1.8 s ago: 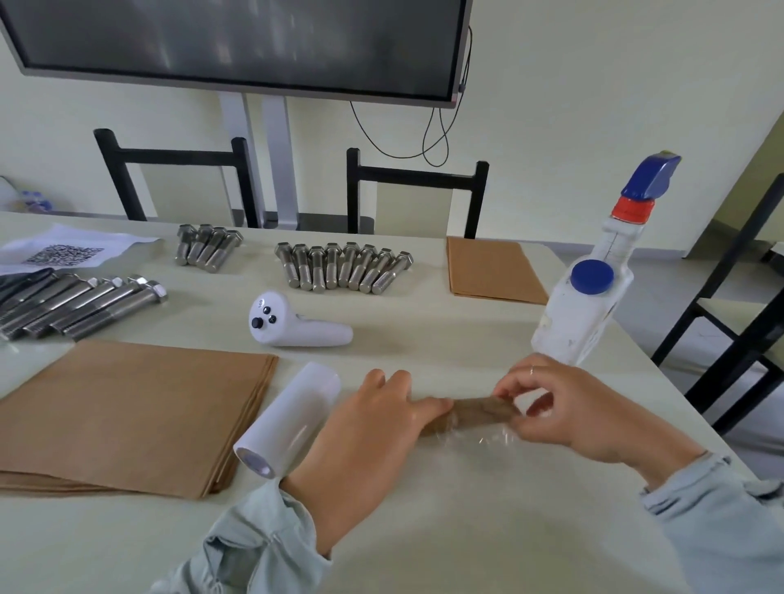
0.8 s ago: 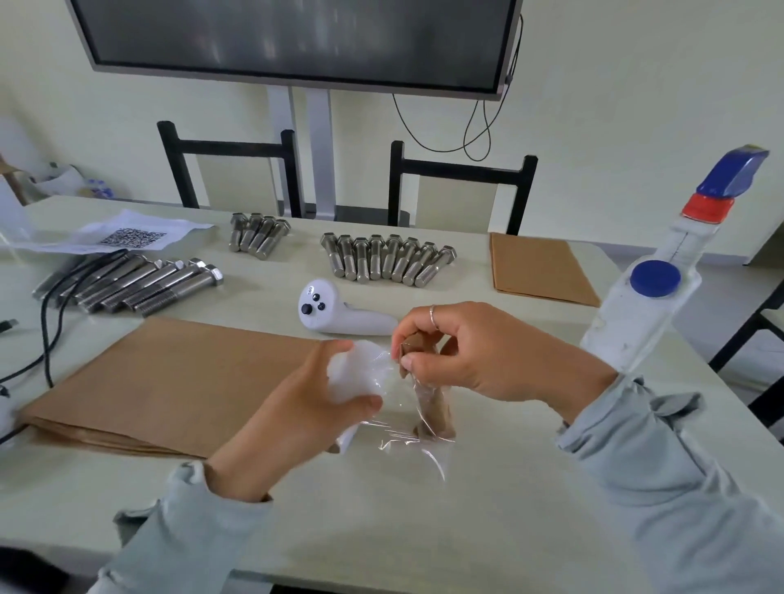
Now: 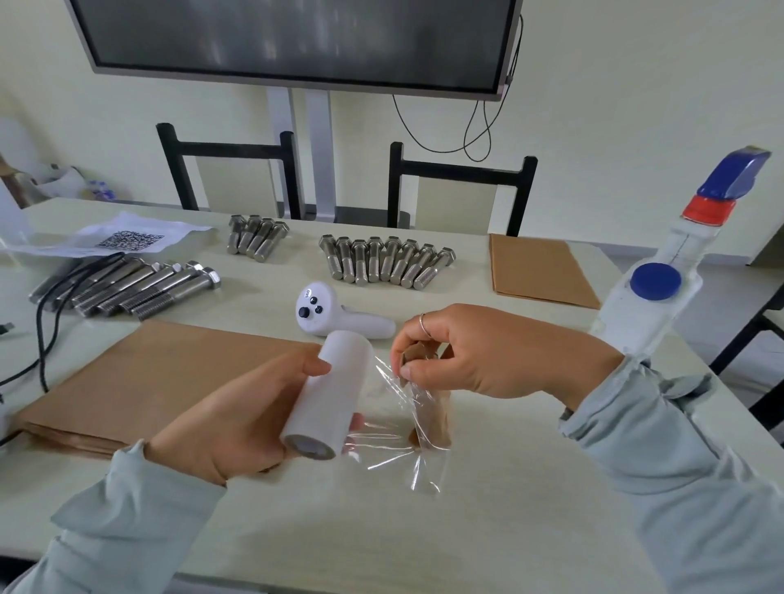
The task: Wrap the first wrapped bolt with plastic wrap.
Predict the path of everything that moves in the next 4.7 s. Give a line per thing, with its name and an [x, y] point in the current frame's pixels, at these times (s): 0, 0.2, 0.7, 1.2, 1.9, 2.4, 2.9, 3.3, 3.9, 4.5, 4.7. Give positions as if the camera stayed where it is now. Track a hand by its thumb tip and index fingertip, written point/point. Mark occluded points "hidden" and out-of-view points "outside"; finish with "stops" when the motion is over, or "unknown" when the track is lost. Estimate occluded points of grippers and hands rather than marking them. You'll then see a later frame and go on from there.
bolt wrapped in brown paper: [429, 402] [423, 403] [372, 420] [365, 421] [357, 421] [360, 421] [374, 420] [393, 420] [402, 386] [480, 397] [482, 406]
white roll of plastic wrap: [328, 394] [296, 389] [232, 384] [282, 393] [372, 383] [406, 404] [454, 421] [461, 427] [532, 414] [545, 430] [551, 446]
left hand: [332, 384]/[355, 387] [312, 396]/[337, 385] [280, 394]/[275, 378] [298, 382]/[314, 388] [317, 415]/[318, 391] [306, 401]/[339, 390] [300, 404]/[359, 382] [404, 436]/[413, 373] [407, 382]/[385, 383] [500, 411]/[512, 403] [485, 362]/[517, 435]
right hand: [394, 370]/[388, 377] [376, 377]/[375, 382] [305, 416]/[327, 407] [312, 413]/[308, 402] [350, 350]/[355, 298] [398, 358]/[378, 341] [454, 390]/[434, 373] [445, 398]/[434, 369] [494, 379]/[504, 347] [511, 418]/[534, 357] [532, 436]/[573, 369]

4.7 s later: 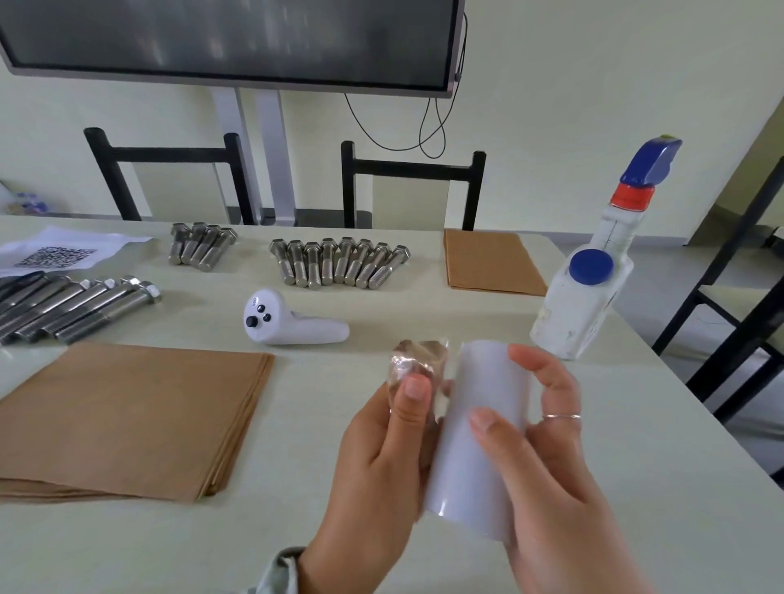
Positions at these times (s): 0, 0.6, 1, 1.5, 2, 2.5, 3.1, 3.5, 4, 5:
bolt wrapped in brown paper: [419, 404] [445, 457] [448, 476] [430, 446] [439, 447] [411, 403] [425, 399] [420, 395] [424, 398] [408, 372]
white roll of plastic wrap: [479, 440] [519, 436] [520, 447] [502, 435] [502, 435] [482, 418] [497, 393] [489, 408] [483, 395] [482, 373]
left hand: [417, 360]/[457, 430] [418, 398]/[470, 489] [447, 393]/[488, 494] [444, 370]/[446, 399] [461, 402]/[453, 414] [415, 327]/[427, 348] [400, 332]/[437, 342] [410, 337]/[433, 360] [400, 343]/[439, 342] [389, 334]/[424, 324]
right hand: [468, 429]/[502, 360] [490, 368]/[476, 323] [487, 380]/[466, 350] [501, 376]/[483, 366] [463, 389]/[482, 352] [468, 349]/[484, 343] [459, 349]/[477, 337] [475, 338]/[456, 366] [432, 362]/[462, 317] [431, 327]/[442, 340]

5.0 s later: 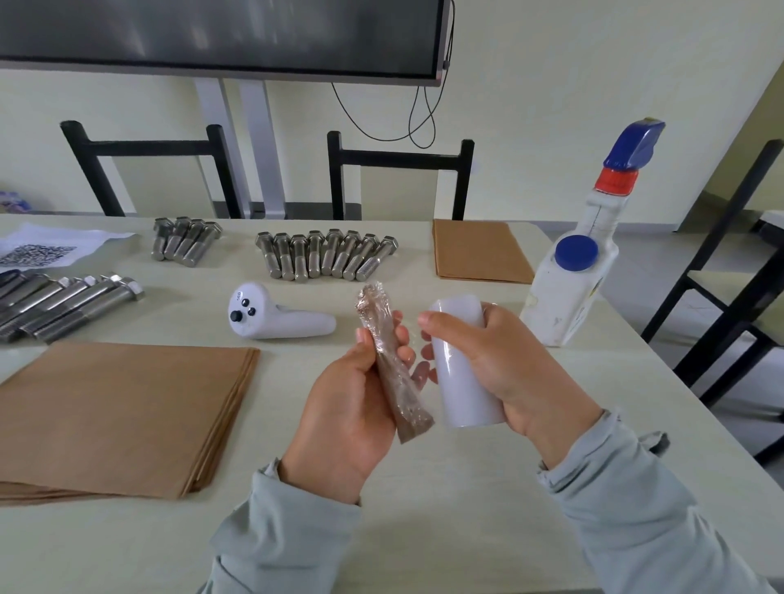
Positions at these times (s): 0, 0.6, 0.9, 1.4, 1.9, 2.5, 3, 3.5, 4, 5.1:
bolt wrapped in brown paper: [393, 363] [392, 370] [396, 365] [398, 376] [398, 373] [407, 378] [391, 376] [404, 377] [368, 369] [233, 248]
white roll of plastic wrap: [467, 361] [473, 363] [462, 363] [454, 381] [474, 381] [466, 369] [449, 382] [457, 393] [437, 410] [475, 385]
left hand: [374, 325]/[408, 314] [391, 341]/[406, 348] [386, 340]/[418, 349] [414, 360]/[426, 351] [394, 361]/[416, 369] [399, 367]/[432, 364] [357, 341]/[425, 372] [417, 350]/[431, 379] [396, 355]/[393, 411] [261, 213]/[269, 241]
right hand: [414, 316]/[426, 329] [431, 306]/[427, 333] [413, 313]/[418, 337] [424, 320]/[424, 353] [437, 338]/[451, 330] [423, 324]/[449, 292] [409, 331]/[427, 308] [405, 344]/[430, 319] [396, 353]/[419, 333] [426, 320]/[465, 298]

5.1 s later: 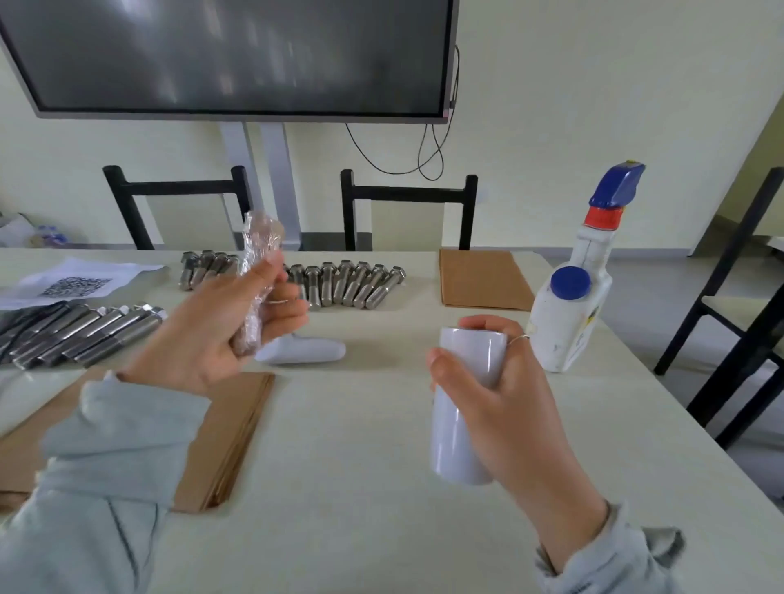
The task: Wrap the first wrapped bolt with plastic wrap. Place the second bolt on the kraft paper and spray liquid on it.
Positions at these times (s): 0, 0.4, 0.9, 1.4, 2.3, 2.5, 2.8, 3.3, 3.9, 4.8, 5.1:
bolt wrapped in brown paper: [255, 284] [208, 290] [228, 289] [233, 299] [230, 319] stops
white roll of plastic wrap: [467, 405] [464, 392] [458, 390] [462, 386] [426, 387] [396, 404] [393, 425] [390, 430] [399, 434] [365, 421] [348, 411]
left hand: [279, 252]/[285, 276] [229, 264]/[241, 281] [239, 292]/[223, 302] [243, 305]/[228, 326] [435, 414]/[425, 395] [397, 405]/[381, 370] [390, 420]/[380, 374] [395, 426]/[382, 382] [389, 420]/[400, 383] [356, 379]/[395, 387] [333, 373]/[375, 387]
right hand: [421, 347]/[457, 326] [435, 349]/[448, 338] [450, 344]/[424, 355] [462, 336]/[432, 342] [425, 394]/[467, 339] [404, 446]/[419, 373] [426, 413]/[414, 426] [422, 423]/[419, 442] [421, 394]/[403, 405] [504, 354]/[488, 374] [529, 362]/[514, 379]

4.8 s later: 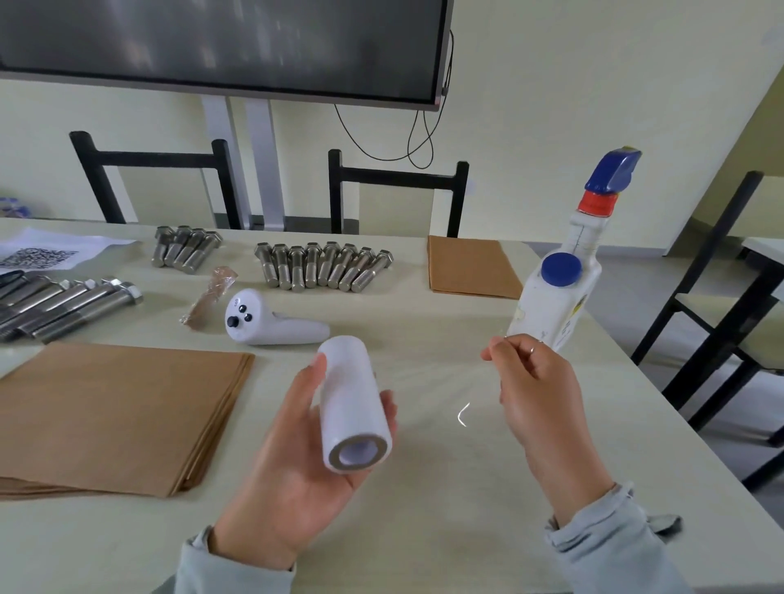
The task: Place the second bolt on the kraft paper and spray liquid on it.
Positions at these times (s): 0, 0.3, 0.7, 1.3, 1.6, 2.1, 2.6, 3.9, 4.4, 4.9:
white roll of plastic wrap: [352, 403] [333, 394] [299, 388] [277, 376] [269, 384] [279, 408] [279, 374] [226, 425] stops
kraft paper sheet: [108, 414] [108, 414] [108, 414] [108, 414] [108, 414] [108, 414] [108, 414] [108, 414] [269, 377] [371, 353]
left hand: [344, 358]/[384, 369] [318, 352]/[362, 369] [296, 361]/[343, 368] [276, 349]/[339, 356] [287, 349]/[303, 360] [291, 368]/[279, 331] [286, 376]/[270, 340] unknown
right hand: [495, 339]/[479, 358] [520, 348]/[504, 365] [534, 363]/[521, 377] [556, 361]/[541, 376] [555, 367]/[546, 382] [550, 393]/[550, 361] [554, 399]/[525, 371] [574, 376]/[555, 385] [577, 374]/[567, 379] [563, 368]/[534, 354]

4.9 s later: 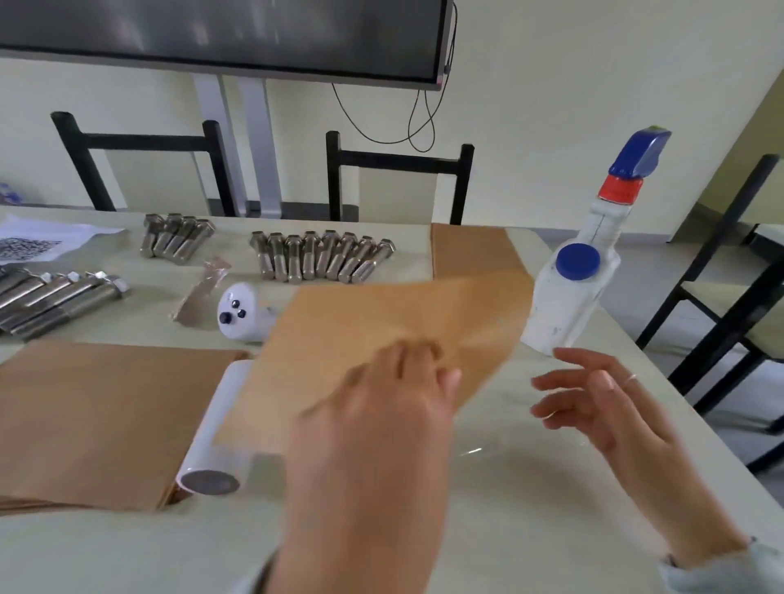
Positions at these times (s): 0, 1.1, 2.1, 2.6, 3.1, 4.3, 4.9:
kraft paper sheet: [374, 349] [426, 408] [428, 433] stops
steel hex bolt: [374, 261] [374, 261] [374, 261] [374, 261] hidden [415, 422] [408, 419]
white spray bottle with blue nozzle: [578, 263] [578, 263] [578, 263] [578, 263] [578, 263] [682, 415] [630, 510]
left hand: [433, 380]/[413, 381] [343, 463]/[321, 446] [350, 447]/[324, 456] unknown
right hand: [585, 372]/[552, 355] [526, 390]/[512, 364] [426, 468]/[397, 426] unknown

